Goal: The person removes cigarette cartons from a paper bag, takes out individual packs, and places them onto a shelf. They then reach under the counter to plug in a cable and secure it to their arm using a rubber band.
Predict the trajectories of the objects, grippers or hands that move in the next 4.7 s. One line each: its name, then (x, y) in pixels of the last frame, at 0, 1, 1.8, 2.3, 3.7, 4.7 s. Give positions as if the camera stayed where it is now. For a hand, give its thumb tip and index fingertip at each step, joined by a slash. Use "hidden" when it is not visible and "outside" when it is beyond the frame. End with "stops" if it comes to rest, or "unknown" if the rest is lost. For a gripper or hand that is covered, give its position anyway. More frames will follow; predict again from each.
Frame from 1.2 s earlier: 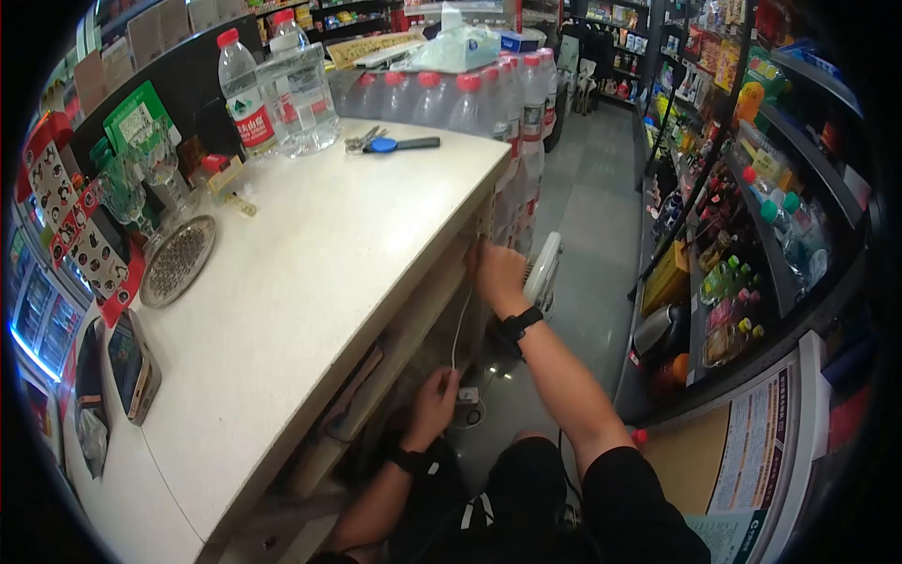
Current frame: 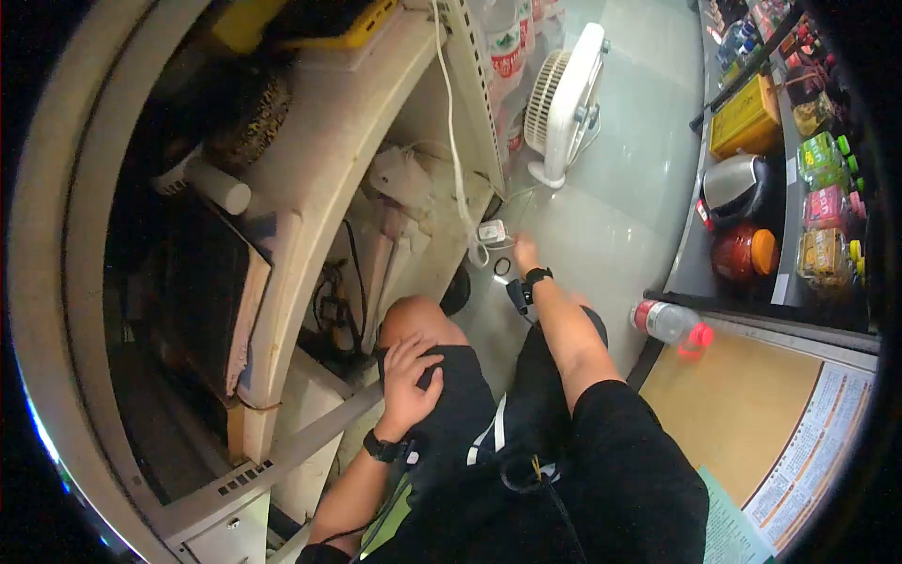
black rubber band: (502, 266) (473, 450) hidden hidden hidden hidden
left hand: (437, 371)/(439, 359) (448, 372)/(449, 361) outside unknown
right hand: (515, 233)/(515, 234) (421, 394)/(391, 381) unknown

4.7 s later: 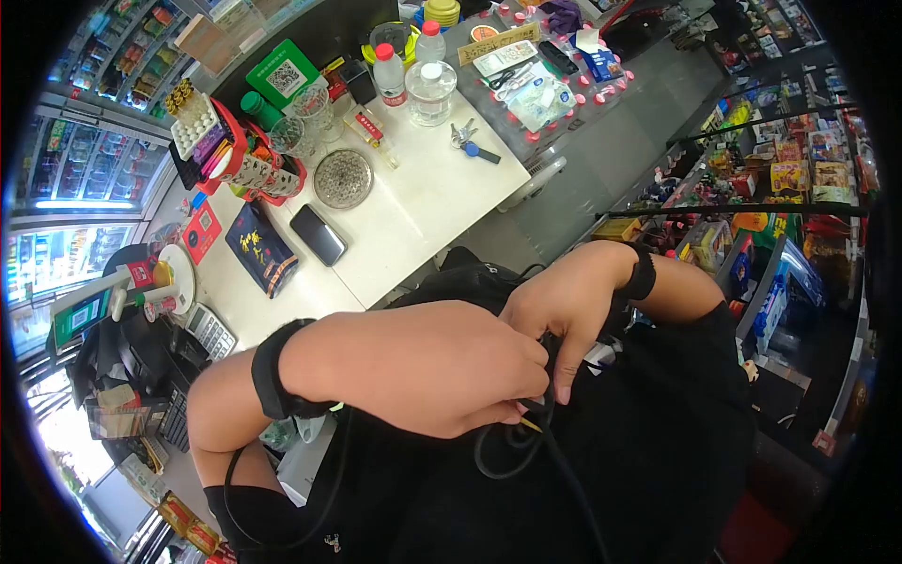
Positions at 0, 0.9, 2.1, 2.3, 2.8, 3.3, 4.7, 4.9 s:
black rubber band: hidden (406, 252) (364, 244) (358, 243) (377, 247) (390, 224) (453, 201) (474, 161)
left hand: (512, 422)/(507, 400) (413, 267)/(402, 268) (381, 229)/(395, 231) (353, 245)/(365, 247) (392, 287)/(397, 274) (399, 245)/(401, 264) (445, 250)/(437, 219) (494, 264)/(486, 232)
right hand: (566, 403)/(536, 382) (610, 293)/(548, 275) (391, 224)/(375, 225) (362, 244)/(354, 233) (369, 229)/(363, 231) (326, 197)/(302, 149) (300, 80)/(295, 81) (318, 40)/(312, 38)

